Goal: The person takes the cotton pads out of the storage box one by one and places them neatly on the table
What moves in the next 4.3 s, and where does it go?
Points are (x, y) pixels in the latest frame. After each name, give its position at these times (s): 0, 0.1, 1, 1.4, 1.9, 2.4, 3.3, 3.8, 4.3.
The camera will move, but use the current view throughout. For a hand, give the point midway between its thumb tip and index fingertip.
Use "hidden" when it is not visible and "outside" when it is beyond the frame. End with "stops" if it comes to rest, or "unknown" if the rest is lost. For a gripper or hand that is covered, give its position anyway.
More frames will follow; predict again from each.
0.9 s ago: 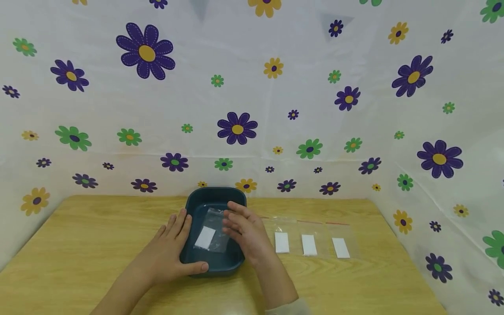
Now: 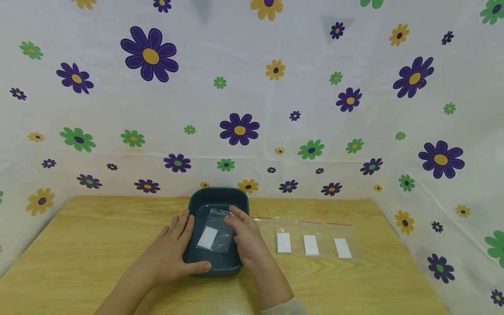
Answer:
clear zip bag with white cotton pad: (217, 231) (217, 231) (209, 225) (206, 225) (207, 228) (218, 225) (230, 218) (235, 217) (253, 220)
right hand: (221, 208) (220, 209) (208, 213) (205, 214) (206, 213) (223, 205) (226, 205) (232, 205) (250, 204)

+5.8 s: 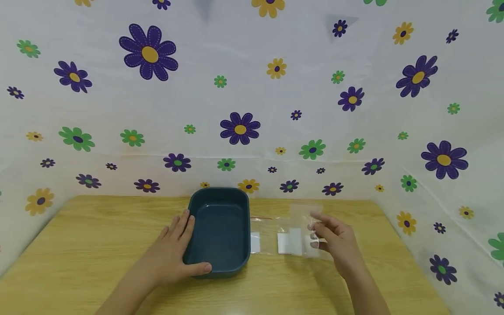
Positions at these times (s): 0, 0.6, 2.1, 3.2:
clear zip bag with white cotton pad: (305, 230) (334, 227) (371, 239) (374, 245)
right hand: (301, 214) (327, 209) (364, 219) (373, 221)

